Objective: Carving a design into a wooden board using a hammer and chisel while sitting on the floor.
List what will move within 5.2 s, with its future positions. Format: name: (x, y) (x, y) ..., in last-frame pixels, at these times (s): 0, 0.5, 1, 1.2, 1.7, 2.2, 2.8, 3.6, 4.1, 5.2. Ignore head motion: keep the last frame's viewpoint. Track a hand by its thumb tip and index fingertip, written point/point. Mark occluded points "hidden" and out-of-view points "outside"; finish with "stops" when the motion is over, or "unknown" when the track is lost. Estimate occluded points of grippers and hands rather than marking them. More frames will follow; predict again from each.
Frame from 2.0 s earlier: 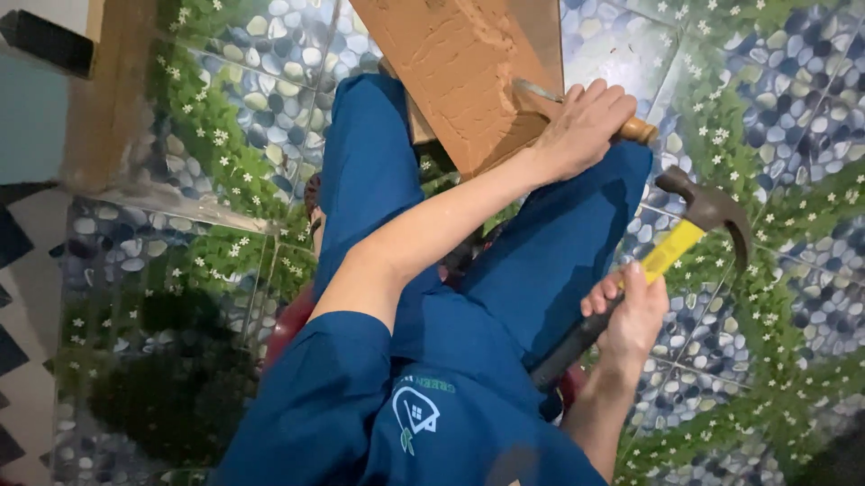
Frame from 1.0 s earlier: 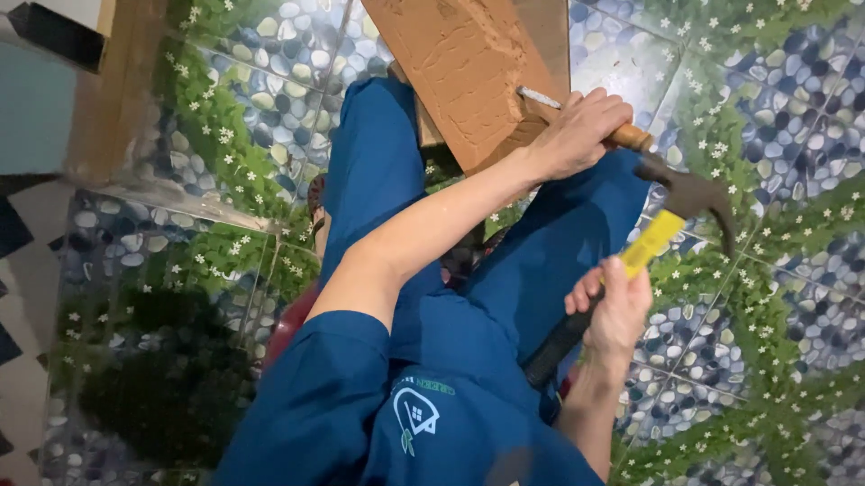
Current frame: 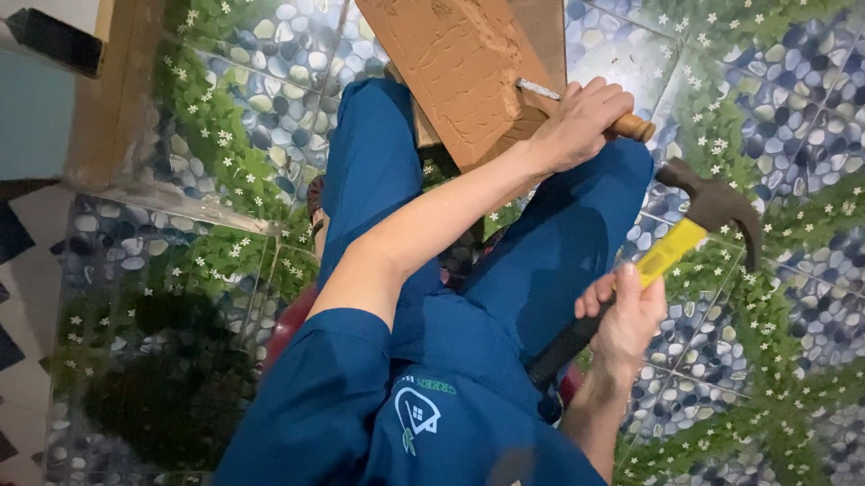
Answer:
claw hammer with yellow and black handle: (657, 263) (636, 238) (650, 252) (653, 262) (645, 252) (635, 248) (652, 257) (656, 259) (655, 261) (658, 253)
wooden-handled chisel: (587, 108) (580, 101) (580, 111) (580, 116) (579, 112) (571, 108) (586, 90) (539, 98) (452, 109) (384, 79)
carved wooden board: (465, 68) (465, 68) (465, 68) (465, 68) (465, 68) (465, 68) (465, 68) (465, 68) (465, 68) (478, 80)
left hand: (608, 123)/(625, 118) (607, 123)/(620, 118) (606, 127)/(618, 122) (607, 130)/(616, 127) (601, 137)/(613, 123) (591, 134)/(600, 124) (615, 104)/(625, 100) (595, 94)/(580, 84) (480, 110)/(498, 74) (416, 72)/(371, 34)
right hand: (626, 263)/(622, 268) (616, 249)/(613, 254) (626, 254)/(620, 260) (629, 265)/(622, 271) (622, 250)/(616, 256) (617, 250)/(611, 254) (627, 260)/(621, 266) (631, 262)/(624, 266) (634, 266)/(625, 270) (631, 257)/(630, 260)

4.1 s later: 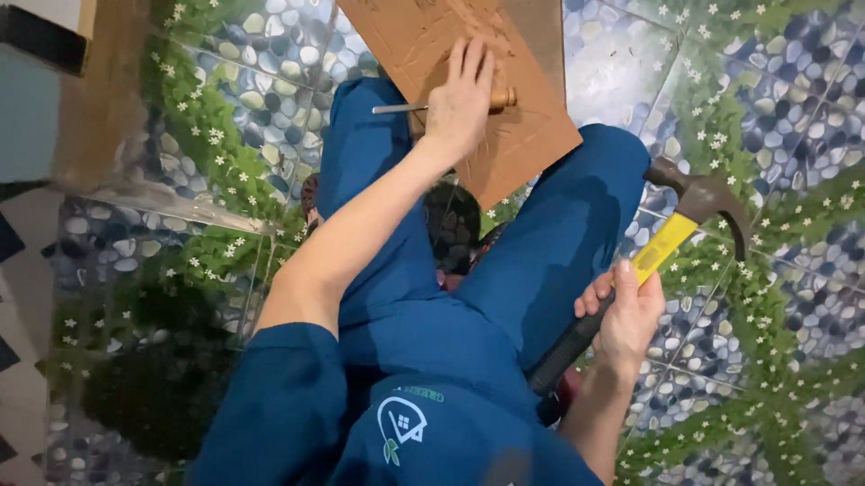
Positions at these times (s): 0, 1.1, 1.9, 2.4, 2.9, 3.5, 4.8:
claw hammer with yellow and black handle: (650, 258) (654, 250) (624, 235) (623, 243) (610, 240) (616, 230) (658, 249)
wooden-handled chisel: (446, 104) (377, 74) (425, 148) (452, 190) (469, 185) (495, 166) (540, 132)
carved wooden board: (456, 61) (471, 75) (457, 73) (447, 72) stops
left hand: (475, 106)/(493, 68) (409, 67)/(362, 29) unknown
right hand: (630, 263)/(621, 267) (626, 254)/(626, 257) (605, 236)/(603, 245) (604, 246)/(599, 256) (593, 243)/(589, 252) (605, 235)/(595, 242) (646, 256)/(627, 258)

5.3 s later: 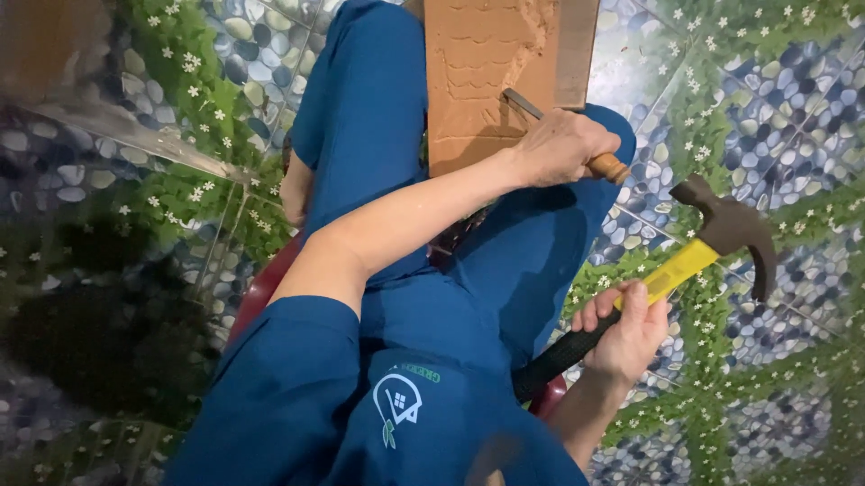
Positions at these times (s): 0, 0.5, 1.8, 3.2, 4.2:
claw hammer with yellow and black handle: (662, 282) (647, 277) (633, 274) (639, 274) (623, 271)
wooden-handled chisel: (565, 134) (566, 132) (566, 136) (566, 122) (561, 113)
left hand: (602, 166)/(593, 158) (597, 161)/(595, 153) (596, 153)/(599, 159) (589, 142)/(599, 143) (600, 131)/(604, 133)
right hand: (649, 286)/(630, 285) (623, 275)/(610, 282) (618, 278)/(607, 283) (624, 275)/(614, 288) (607, 273)/(599, 284)

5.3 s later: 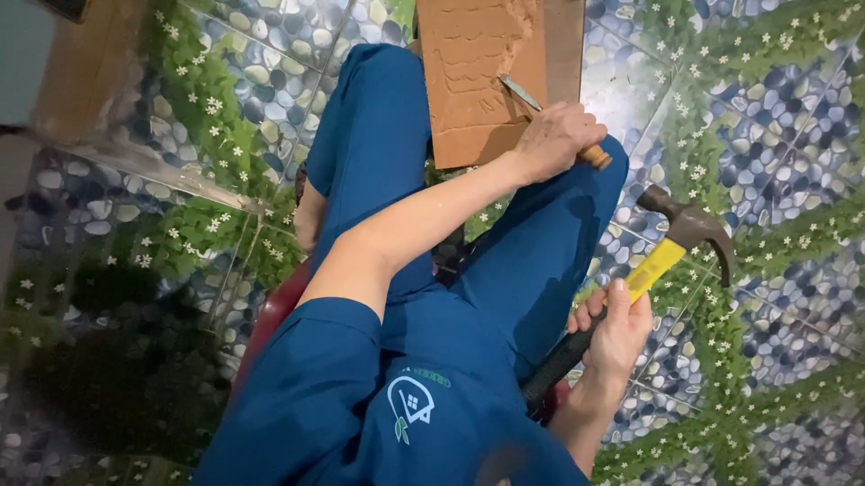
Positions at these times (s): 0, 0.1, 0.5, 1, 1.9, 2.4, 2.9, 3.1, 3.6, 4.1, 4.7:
claw hammer with yellow and black handle: (642, 278) (642, 278) (639, 280) (635, 267) (619, 248) (628, 257) (631, 263) (636, 265) (638, 266) (637, 265) (632, 253)
wooden-handled chisel: (554, 120) (554, 120) (553, 117) (556, 116) (553, 116) (552, 109) (553, 120) (550, 118) (551, 115) (513, 79) (490, 26)
left hand: (597, 129)/(591, 142) (598, 130)/(591, 142) (592, 125)/(590, 138) (591, 127)/(595, 137) (592, 126)/(589, 135) (591, 122)/(586, 130) (594, 132)/(585, 143) (592, 130)/(583, 142) (594, 131)/(582, 139) (573, 71)/(561, 64) outside
right hand: (623, 281)/(614, 286) (625, 282)/(615, 287) (622, 283)/(614, 288) (619, 272)/(607, 278) (607, 250)/(596, 259) (611, 258)/(602, 265) (615, 266)/(605, 272) (619, 269)/(609, 273) (622, 269)/(610, 273) (617, 268)/(610, 274) (611, 261)/(604, 267)

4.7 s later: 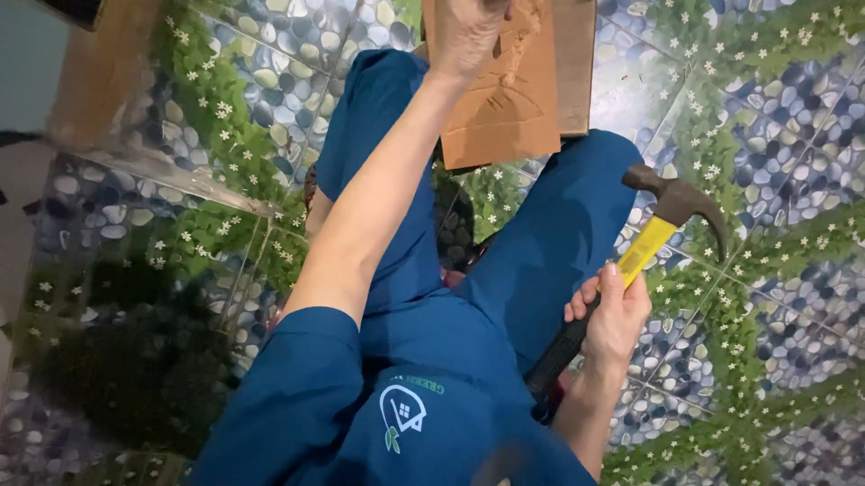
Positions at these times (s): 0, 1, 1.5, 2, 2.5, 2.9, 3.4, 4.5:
claw hammer with yellow and black handle: (634, 259) (638, 223) (638, 208) (643, 204) (645, 204) (640, 205) (638, 200) (622, 188)
wooden-handled chisel: (487, 34) (466, 61) (464, 90) (466, 124) (503, 156) (496, 140) (478, 125) outside
carved wooden board: (495, 57) (495, 57) (495, 57) (495, 57) (495, 57) (495, 57) (495, 57) (488, 28)
left hand: outside/(495, 5) (500, 56)/(520, 5) (495, 77)/(501, 30) (499, 116)/(507, 76) (513, 147)/(529, 106) (526, 124)/(535, 93) (508, 113)/(521, 75) outside
right hand: (613, 267)/(606, 272) (620, 232)/(613, 237) (624, 218)/(618, 223) (630, 215)/(622, 215) (632, 218)/(620, 219) (629, 218)/(616, 219) (625, 213)/(616, 216) (608, 200)/(599, 204)

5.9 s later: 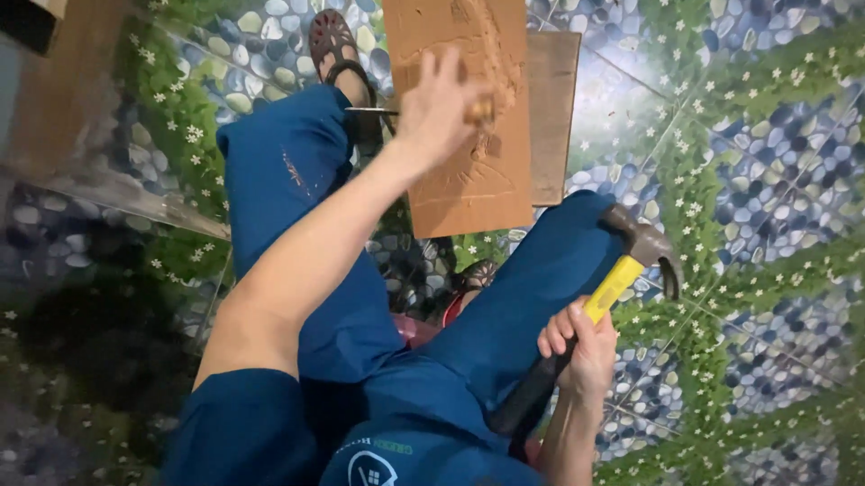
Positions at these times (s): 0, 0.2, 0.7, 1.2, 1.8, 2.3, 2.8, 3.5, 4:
claw hammer with yellow and black handle: (603, 298) (605, 260) (630, 180) (669, 172) (677, 330) (687, 333) (631, 329) (662, 341) (665, 352)
wooden-handled chisel: (422, 112) (408, 108) (373, 99) (493, 301) (573, 220) stops
carved wooden board: (459, 97) (473, 97) (481, 117) (503, 181) (494, 170) stops
left hand: (463, 95)/(476, 73) (409, 24)/outside (396, 92)/(384, 86) (516, 319)/(502, 309) (598, 249)/(610, 239) (608, 243)/(616, 233) (601, 246)/(604, 237) stops
right hand: (579, 306)/(579, 306) (563, 262)/(583, 253) (594, 190)/(606, 170) (649, 174)/(660, 151) (653, 329)/(658, 325) (674, 332)/(662, 329) (615, 338)/(606, 336) (641, 344)/(635, 337) (646, 354)/(640, 348)

